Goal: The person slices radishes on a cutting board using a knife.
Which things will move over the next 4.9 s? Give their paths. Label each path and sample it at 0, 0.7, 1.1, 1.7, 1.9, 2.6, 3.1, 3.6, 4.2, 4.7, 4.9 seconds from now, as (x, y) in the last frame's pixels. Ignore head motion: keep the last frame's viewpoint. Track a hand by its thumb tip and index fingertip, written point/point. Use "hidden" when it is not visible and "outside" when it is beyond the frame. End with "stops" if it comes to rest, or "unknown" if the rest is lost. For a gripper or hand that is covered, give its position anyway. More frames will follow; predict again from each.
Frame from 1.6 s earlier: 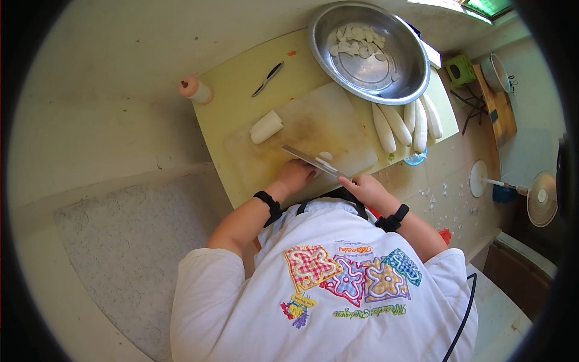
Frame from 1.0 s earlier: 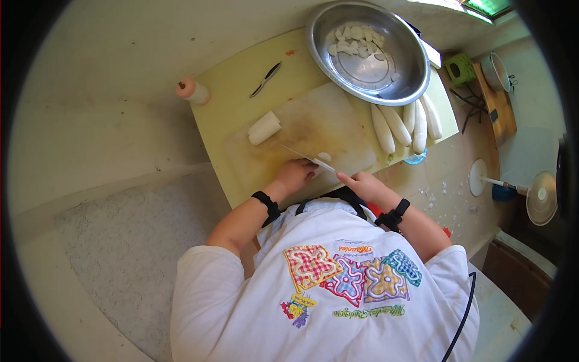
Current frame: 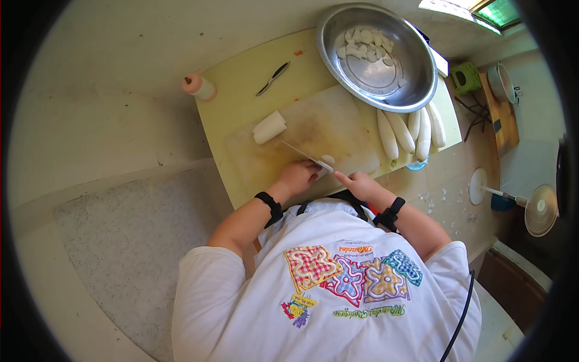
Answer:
steel cleaver: (312, 159) (314, 159) (314, 158) (318, 158) (324, 160) (325, 168) stops
right hand: (335, 174)/(352, 191) (335, 172)/(350, 189) (336, 173)/(351, 190) (339, 186)/(353, 187) (351, 189)/(354, 188) (354, 195)/(354, 194) (352, 196)/(354, 196) (353, 197)/(357, 198) (354, 195)/(356, 195) stops

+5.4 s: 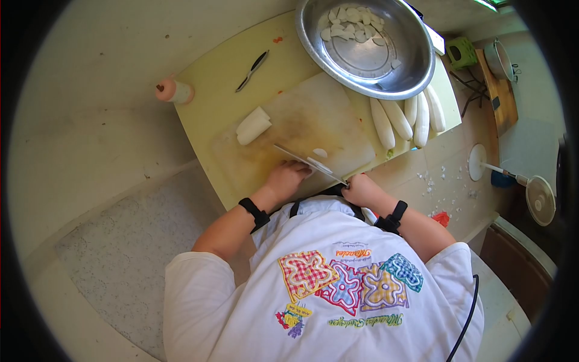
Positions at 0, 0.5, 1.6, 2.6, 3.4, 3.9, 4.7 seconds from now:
steel cleaver: (311, 164) (309, 163) (308, 159) (314, 152) (316, 175) (318, 182) (324, 173)
small bunch of white radish slices: (319, 163) (319, 163) (319, 163) hidden (334, 171) (329, 162) (323, 158)
left hand: (301, 179)/(310, 172) (301, 178)/(309, 173) (302, 179)/(309, 174) (303, 180)/(309, 173) (331, 186)/(330, 177) (330, 170)/(324, 163) (288, 178)/(290, 173)
right hand: (344, 189)/(349, 190) (343, 188)/(347, 189) (343, 186)/(345, 184) (344, 180)/(349, 185) (350, 195)/(358, 193) (346, 197)/(356, 194) (352, 200)/(358, 200)

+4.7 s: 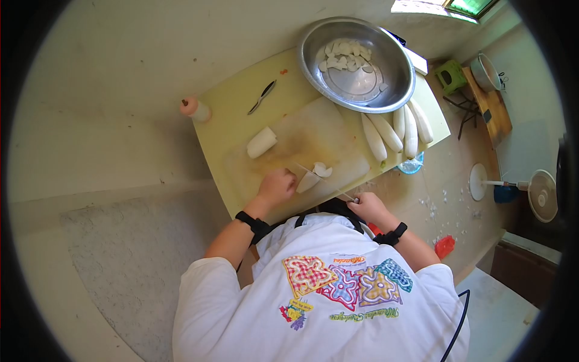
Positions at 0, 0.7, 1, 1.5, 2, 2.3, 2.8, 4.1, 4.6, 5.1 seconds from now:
steel cleaver: (323, 181) (320, 182) (321, 182) (323, 178) (317, 175) (317, 176) (317, 170) (312, 172) (309, 171) (308, 170)
left hand: (291, 185)/(292, 181) (302, 193)/(311, 181) (301, 192)/(312, 181) (302, 190)/(312, 179) (301, 189)/(312, 179) (302, 190)/(312, 180) (302, 191)/(312, 179) (304, 186)/(311, 179) stops
right hand: (349, 204)/(355, 206) (349, 206)/(356, 207) (350, 205)/(356, 207) (352, 198)/(356, 202) (344, 195)/(348, 196) (344, 195)/(347, 195) (344, 191)/(345, 191) (341, 194)/(338, 190) (339, 193)/(338, 191) (337, 192)/(343, 195)

